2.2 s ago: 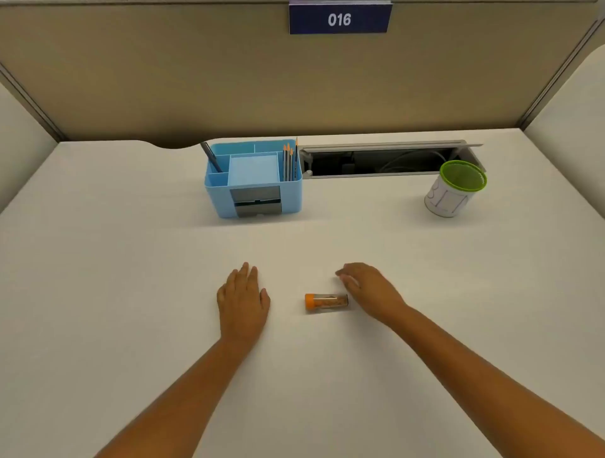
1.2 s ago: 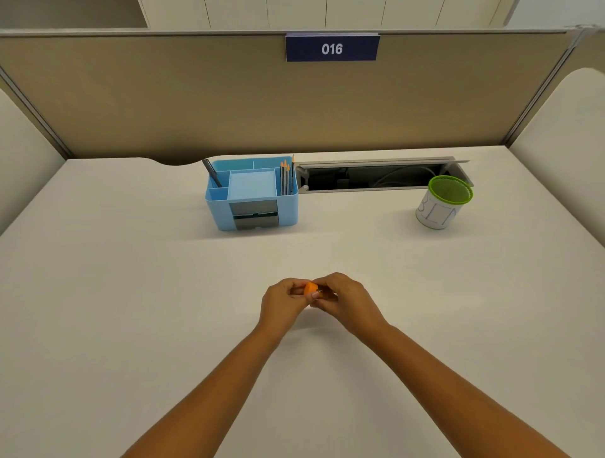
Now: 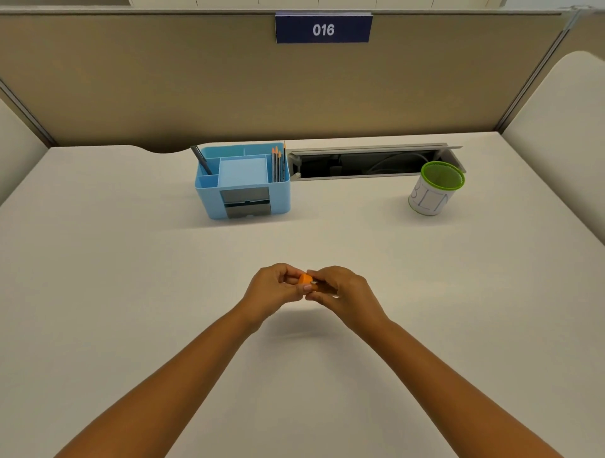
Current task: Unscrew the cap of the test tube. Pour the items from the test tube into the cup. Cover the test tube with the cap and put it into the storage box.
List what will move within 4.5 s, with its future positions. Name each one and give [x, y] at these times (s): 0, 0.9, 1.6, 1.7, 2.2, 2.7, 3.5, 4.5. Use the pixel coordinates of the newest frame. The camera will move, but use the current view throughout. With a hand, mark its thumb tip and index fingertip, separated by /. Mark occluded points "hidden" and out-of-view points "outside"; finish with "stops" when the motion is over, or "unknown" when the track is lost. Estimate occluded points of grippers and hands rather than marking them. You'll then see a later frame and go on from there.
clear test tube: [318, 282] [338, 272] [463, 170] [463, 165] [455, 166] [439, 165] [318, 274] [311, 276]
orange cap: [305, 280] [299, 286] [296, 313] [296, 313] [296, 313] [296, 313] [291, 274] [301, 255]
left hand: [313, 285]/[307, 277] [306, 290]/[293, 283] [306, 321]/[300, 298] [305, 321]/[297, 295] [306, 321]/[297, 295] [307, 320]/[294, 292] [300, 280]/[294, 269] [303, 257]/[303, 249]
right hand: [306, 296]/[305, 273] [339, 259]/[332, 250] [460, 168]/[470, 168] [459, 165]/[469, 162] [455, 164]/[468, 153] [447, 166]/[449, 159] [318, 279]/[322, 264] [303, 286]/[303, 273]

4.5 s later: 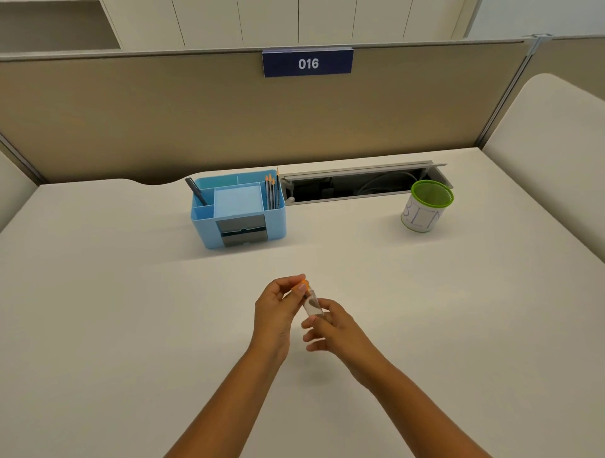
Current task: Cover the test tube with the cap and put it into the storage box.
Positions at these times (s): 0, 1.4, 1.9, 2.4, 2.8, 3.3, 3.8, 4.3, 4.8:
clear test tube: [313, 303] [324, 305] [319, 303] [315, 301] [311, 299] [299, 291] [298, 299] [295, 307] [298, 300]
orange cap: [302, 283] [330, 295] [328, 290] [327, 285] [326, 282] [317, 277] [313, 290] [309, 299] [310, 290]
left hand: [304, 285]/[304, 277] [337, 297]/[323, 267] [330, 280]/[344, 297] [318, 283]/[331, 283] [318, 298]/[317, 289] [306, 290]/[312, 282] [297, 296]/[307, 298] [291, 298]/[306, 313] [297, 295]/[305, 305]
right hand: [306, 315]/[305, 300] [323, 280]/[317, 301] [333, 288]/[319, 298] [307, 278]/[298, 283] [336, 259]/[311, 282] [323, 281]/[317, 268] [317, 300]/[309, 276] [313, 309]/[303, 287] [308, 299]/[304, 283]

